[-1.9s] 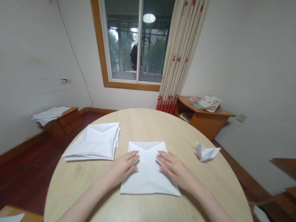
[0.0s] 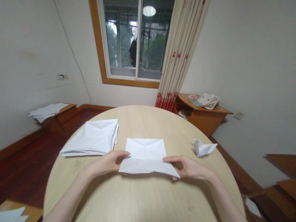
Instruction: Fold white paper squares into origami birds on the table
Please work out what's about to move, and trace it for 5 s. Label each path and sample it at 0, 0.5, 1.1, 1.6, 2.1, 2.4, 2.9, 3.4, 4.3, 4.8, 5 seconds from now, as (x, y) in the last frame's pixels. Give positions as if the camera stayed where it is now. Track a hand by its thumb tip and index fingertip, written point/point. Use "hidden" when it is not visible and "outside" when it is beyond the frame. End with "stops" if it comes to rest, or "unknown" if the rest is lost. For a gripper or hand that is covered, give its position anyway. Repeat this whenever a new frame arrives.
left hand: (127, 169)/(133, 159) (128, 154)/(132, 144) (129, 148)/(126, 133) (134, 153)/(134, 138) (141, 162)/(144, 149) (142, 164)/(145, 150) (144, 164)/(144, 152) (144, 163)/(145, 150) (134, 161)/(142, 152) (132, 162)/(138, 151) (129, 161)/(136, 148)
right hand: (173, 180)/(161, 161) (169, 167)/(163, 157) (168, 153)/(163, 147) (167, 151)/(168, 135) (155, 161)/(150, 149) (150, 163)/(147, 149) (148, 164)/(146, 152) (147, 163)/(145, 152) (153, 163)/(147, 152) (159, 165)/(154, 151) (161, 166)/(158, 148)

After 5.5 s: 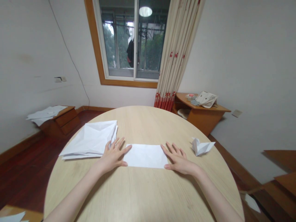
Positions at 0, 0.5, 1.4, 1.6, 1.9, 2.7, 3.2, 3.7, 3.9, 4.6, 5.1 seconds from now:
white paper square: (145, 155) (145, 156) (146, 156) (146, 156) (147, 155) (148, 152) (148, 155) (148, 155) (148, 157) (148, 171) (147, 170)
left hand: (125, 163)/(131, 146) (126, 163)/(132, 146) (139, 165)/(137, 144) (139, 165)/(138, 144) (139, 165)/(138, 143) (140, 159)/(138, 140) (138, 158)/(138, 140) (130, 153)/(134, 145) (129, 152)/(134, 145) (138, 159)/(141, 155) (146, 176)/(143, 156)
right hand: (166, 167)/(162, 146) (166, 167)/(160, 146) (154, 169)/(155, 146) (154, 168)/(155, 146) (155, 168)/(155, 145) (158, 157)/(157, 139) (162, 154)/(157, 142) (168, 151)/(162, 143) (170, 149)/(163, 145) (158, 154)/(154, 152) (155, 161)/(147, 155)

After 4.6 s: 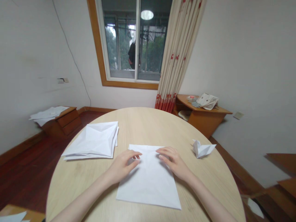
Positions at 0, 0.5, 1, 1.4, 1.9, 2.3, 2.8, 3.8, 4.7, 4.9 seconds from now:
white paper square: (149, 172) (148, 172) (148, 171) (146, 167) (145, 164) (146, 162) (146, 162) (146, 161) (145, 157) (145, 158)
left hand: (139, 161)/(142, 156) (147, 177)/(144, 158) (146, 180)/(145, 156) (137, 166)/(142, 156) (134, 161)/(142, 159) (142, 183)/(144, 160) (137, 192)/(143, 162) (131, 178)/(134, 181) (135, 159)/(138, 160) (134, 157)/(138, 157)
right hand: (159, 155)/(155, 154) (156, 162)/(148, 156) (157, 166)/(149, 159) (157, 167)/(150, 161) (157, 176)/(151, 161) (159, 189)/(153, 161) (162, 196)/(153, 162) (161, 189)/(153, 168) (161, 171)/(156, 160) (163, 164)/(158, 159)

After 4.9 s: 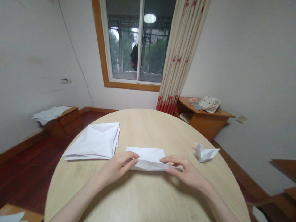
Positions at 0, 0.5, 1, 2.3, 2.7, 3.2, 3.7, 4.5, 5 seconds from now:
white paper square: (147, 161) (149, 165) (150, 165) (148, 166) stops
left hand: (136, 159)/(139, 160) (135, 157)/(139, 154) (139, 163)/(141, 157) (146, 175)/(144, 153) (146, 180)/(147, 158) (146, 179)/(146, 159) (145, 179)/(146, 158) (141, 182)/(143, 158) (133, 181)/(137, 157)
right hand: (165, 168)/(160, 163) (165, 164)/(160, 159) (165, 162)/(159, 156) (156, 167)/(152, 152) (154, 168)/(152, 154) (151, 175)/(150, 158) (149, 177)/(148, 158) (153, 178)/(151, 159) (161, 180)/(156, 158)

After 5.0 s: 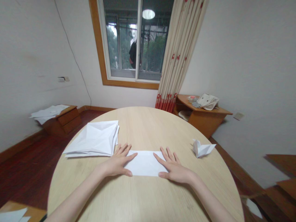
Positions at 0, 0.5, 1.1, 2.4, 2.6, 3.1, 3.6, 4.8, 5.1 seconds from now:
white paper square: (146, 163) (146, 163) (145, 163) (147, 155) (148, 155) (147, 156) (146, 157) (146, 171) (146, 172)
left hand: (132, 176)/(137, 153) (129, 179)/(134, 153) (130, 179)/(133, 151) (132, 159)/(135, 137) (131, 156)/(135, 136) (134, 152)/(136, 142) (129, 143)/(133, 139) (132, 168)/(140, 159) (129, 169)/(139, 163)
right hand: (160, 175)/(154, 154) (167, 179)/(161, 150) (166, 179)/(161, 151) (161, 161)/(159, 141) (162, 158)/(160, 139) (163, 154)/(158, 147) (167, 157)/(160, 156) (157, 158)/(153, 157) (157, 160)/(151, 157)

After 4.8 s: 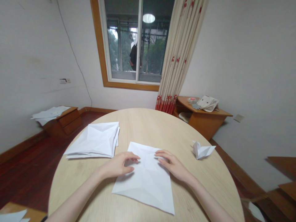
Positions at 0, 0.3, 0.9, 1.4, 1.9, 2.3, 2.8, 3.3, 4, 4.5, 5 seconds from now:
white paper square: (146, 172) (146, 173) (146, 172) (146, 170) (146, 168) (146, 168) (146, 168) (146, 167) (148, 160) (148, 155) (149, 149)
left hand: (132, 169)/(140, 160) (130, 170)/(139, 164) (138, 172)/(143, 166) (137, 168)/(145, 164) (136, 167)/(147, 167) (137, 193)/(146, 165) (132, 198)/(144, 167) (136, 183)/(135, 174) (137, 167)/(133, 168) (135, 153)/(131, 158) (132, 150)/(130, 155)
right hand: (157, 159)/(154, 158) (157, 162)/(151, 158) (155, 166)/(148, 161) (155, 170)/(148, 166) (156, 186)/(149, 164) (160, 198)/(149, 163) (160, 195)/(150, 164) (159, 184)/(156, 173) (159, 171)/(164, 172) (162, 159)/(165, 162) (163, 152)/(165, 158)

